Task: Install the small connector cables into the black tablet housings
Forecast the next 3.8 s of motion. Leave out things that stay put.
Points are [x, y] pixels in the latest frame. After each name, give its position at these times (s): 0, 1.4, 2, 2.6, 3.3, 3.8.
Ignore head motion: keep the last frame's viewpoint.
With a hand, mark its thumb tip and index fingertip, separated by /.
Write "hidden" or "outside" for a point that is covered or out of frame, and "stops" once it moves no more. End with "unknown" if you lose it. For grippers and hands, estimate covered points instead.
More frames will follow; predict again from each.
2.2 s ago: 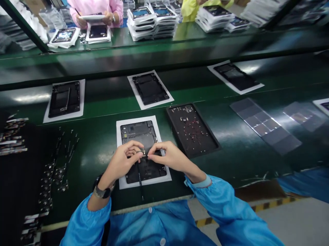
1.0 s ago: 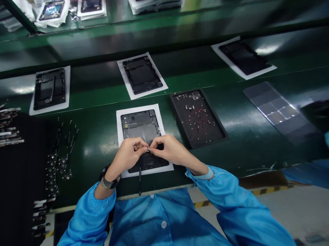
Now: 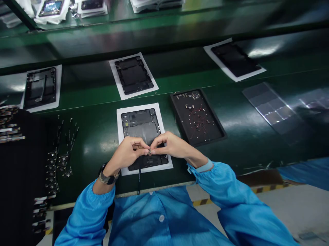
black tablet housing on white foam sheet: [134, 74] [134, 74] [134, 74] [134, 74] [134, 74] [91, 80]
flat connector cable with small circuit board: [140, 170] [153, 135] [155, 137] [155, 138] [155, 140] [144, 141]
left hand: [149, 151]/[150, 151] [151, 152]/[146, 149] [156, 154]/[152, 150] [157, 155]/[153, 152] [157, 157]/[153, 154] [122, 126]/[124, 122]
right hand: [150, 152]/[150, 152] [160, 150]/[158, 154] [156, 154]/[157, 157] [157, 155]/[158, 159] [156, 156]/[157, 160] [116, 92]/[119, 92]

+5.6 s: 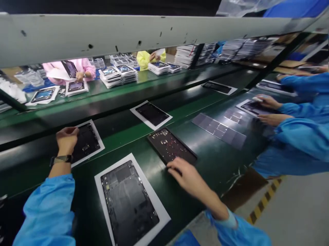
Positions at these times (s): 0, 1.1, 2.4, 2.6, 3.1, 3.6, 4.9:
black tablet housing on white foam sheet: [82, 143] [57, 159] stops
flat connector cable with small circuit board: hidden outside [138, 215] [138, 215] [140, 214] [141, 215] [102, 185]
left hand: [78, 130]/[77, 131] outside [134, 194]/[134, 187] [135, 196]/[135, 195] [135, 199]/[137, 199] [135, 200]/[137, 201] [97, 193]/[87, 192]
right hand: [170, 170]/[166, 170] [172, 148]/[175, 150] [136, 196]/[139, 195] [135, 199]/[138, 199] [136, 201]/[139, 201] [136, 202]/[138, 202] [143, 213]/[146, 215]

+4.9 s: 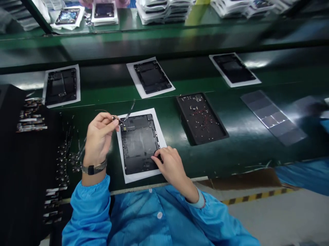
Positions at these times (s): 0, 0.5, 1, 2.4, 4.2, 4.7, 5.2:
black tablet housing on white foam sheet: [140, 143] [140, 143] [140, 143] [140, 143] [143, 143] [114, 89] [109, 81]
black tablet housing on white foam sheet: [152, 76] [152, 76] [152, 76] [152, 76] [113, 76] [162, 121] [152, 137]
flat connector cable with small circuit board: [125, 117] [137, 145] [146, 151] [153, 150] [91, 84] stops
left hand: [121, 121]/[111, 119] [140, 152]/[134, 145] [146, 160]/[141, 156] [150, 163]/[146, 161] [125, 115]/[125, 116] [113, 61]/[110, 63] [121, 65]/[119, 65]
right hand: [152, 156]/[155, 158] [152, 162]/[149, 161] [154, 163]/[155, 166] [152, 164]/[153, 167] [123, 74]/[127, 75] [178, 134]/[173, 139] [176, 149]/[175, 147]

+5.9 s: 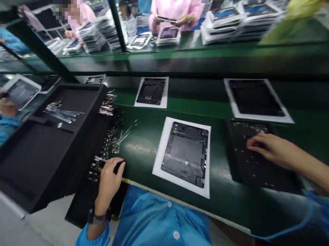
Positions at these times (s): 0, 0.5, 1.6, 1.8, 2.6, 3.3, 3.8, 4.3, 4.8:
flat connector cable with small circuit board: hidden [114, 134] [180, 171] [179, 173] [172, 176] [171, 175] [172, 175] [174, 173] [178, 172]
left hand: [122, 162]/[123, 161] [115, 142]/[113, 140] [185, 156]/[183, 152] [186, 158]/[185, 155] [180, 159]/[183, 160] [180, 159]/[183, 160] [181, 159]/[183, 159] [183, 159]/[186, 160] [183, 155]/[184, 154]

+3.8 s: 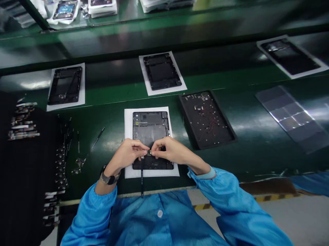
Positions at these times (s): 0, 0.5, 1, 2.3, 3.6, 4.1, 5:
flat connector cable with small circuit board: [142, 174] [142, 174] [145, 170] [156, 134] [162, 141] [167, 145] [164, 145]
left hand: [147, 153]/[150, 152] [148, 153]/[152, 152] [147, 150]/[148, 148] [148, 150]/[153, 132] [159, 158]/[162, 160] [159, 159]/[161, 159] [156, 159]/[161, 162]
right hand: [152, 153]/[152, 156] [152, 154]/[153, 156] [158, 149]/[156, 148] [163, 150]/[163, 155] [166, 159]/[164, 163] [165, 163]/[165, 166] [163, 163]/[164, 166]

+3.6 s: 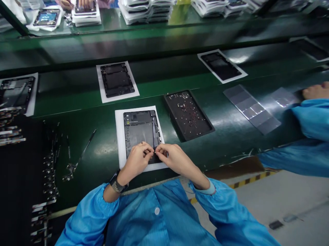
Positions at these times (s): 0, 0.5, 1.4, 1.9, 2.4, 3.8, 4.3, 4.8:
black tablet housing on white foam sheet: [143, 137] [143, 137] [143, 137] [143, 137] [143, 137] [148, 140] [103, 108] [100, 86]
black tablet housing on white foam sheet: [117, 79] [117, 79] [117, 79] [117, 79] [117, 79] [82, 80] [133, 113] [140, 140]
flat connector cable with small circuit board: [153, 138] [158, 141] [154, 142] [155, 144] [155, 144] [105, 89] stops
left hand: [152, 153]/[154, 154] [152, 153]/[154, 153] [149, 154]/[153, 155] [153, 156]/[154, 156] [148, 155]/[152, 154] [129, 112]/[129, 109] [110, 69]/[108, 67] [93, 61]/[91, 62]
right hand: [158, 153]/[157, 157] [157, 156]/[158, 159] [156, 156]/[157, 159] [157, 157]/[158, 160] [159, 147]/[156, 144] [92, 72]/[96, 77] [155, 120]/[155, 121] [165, 155]/[162, 154]

